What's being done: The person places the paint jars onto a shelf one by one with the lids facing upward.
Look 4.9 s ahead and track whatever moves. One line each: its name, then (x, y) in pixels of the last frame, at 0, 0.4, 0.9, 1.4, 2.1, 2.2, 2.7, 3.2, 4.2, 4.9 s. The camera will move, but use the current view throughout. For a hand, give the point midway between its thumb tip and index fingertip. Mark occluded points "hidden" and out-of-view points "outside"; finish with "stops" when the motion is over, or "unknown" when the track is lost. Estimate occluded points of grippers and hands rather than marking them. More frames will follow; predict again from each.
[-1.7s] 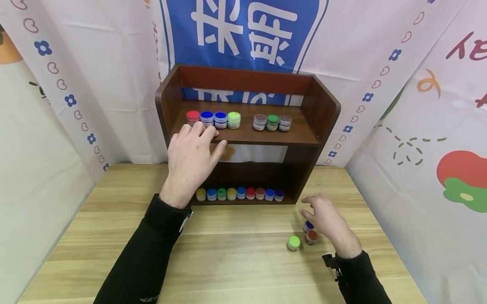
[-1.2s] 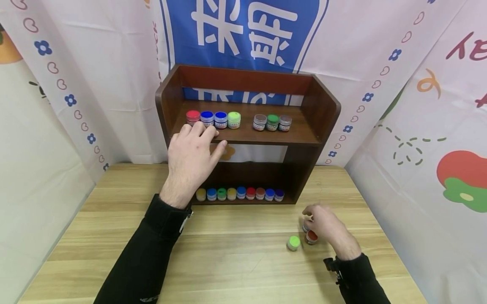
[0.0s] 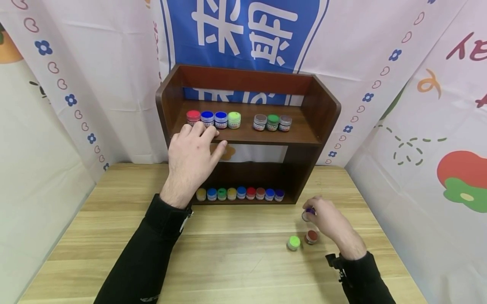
purple-lidded paint jar: (308, 214) (307, 206) (304, 191) (302, 176) (303, 154) (303, 151) (301, 133) (297, 125) stops
right hand: (296, 213) (295, 205) (293, 190) (291, 174) (292, 152) (292, 148) (290, 131) (289, 122) (286, 120) (288, 137)

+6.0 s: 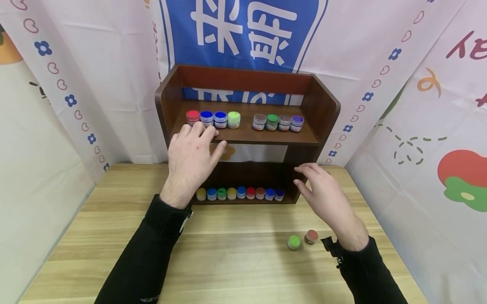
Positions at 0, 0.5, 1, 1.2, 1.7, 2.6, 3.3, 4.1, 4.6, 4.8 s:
lime-green-lidded paint jar: (294, 242) (294, 242) (294, 242) (294, 242) (293, 242) (291, 233) (292, 213) (288, 195) hidden hidden
right hand: (289, 175) (281, 196) (278, 217) (277, 223) (281, 237) (279, 233) (281, 213) (282, 194) stops

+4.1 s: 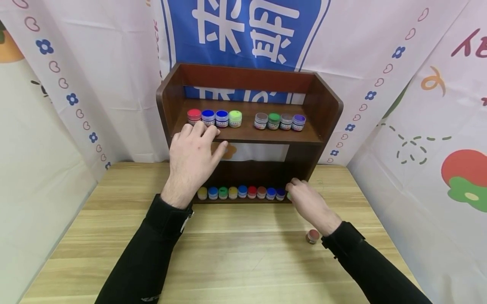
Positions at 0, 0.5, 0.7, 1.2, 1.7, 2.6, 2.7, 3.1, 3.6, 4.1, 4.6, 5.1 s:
reddish-brown-lidded paint jar: (313, 236) (313, 236) (313, 236) (313, 236) (313, 236) (313, 236) (313, 236) (313, 234) (312, 232) (307, 225) (298, 204) (288, 190)
right hand: (283, 194) (284, 193) (283, 193) (279, 193) (284, 197) (294, 223) (296, 228) (302, 236) (301, 234) (296, 227) (289, 202) (280, 187)

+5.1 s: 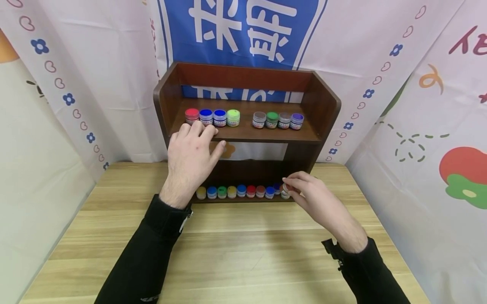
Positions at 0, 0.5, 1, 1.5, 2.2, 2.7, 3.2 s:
reddish-brown-lidded paint jar: (286, 189) (275, 169) (264, 145) (251, 129) (244, 122) stops
right hand: (279, 186) (270, 168) (258, 146) (244, 129) (234, 123) (234, 120) (255, 131)

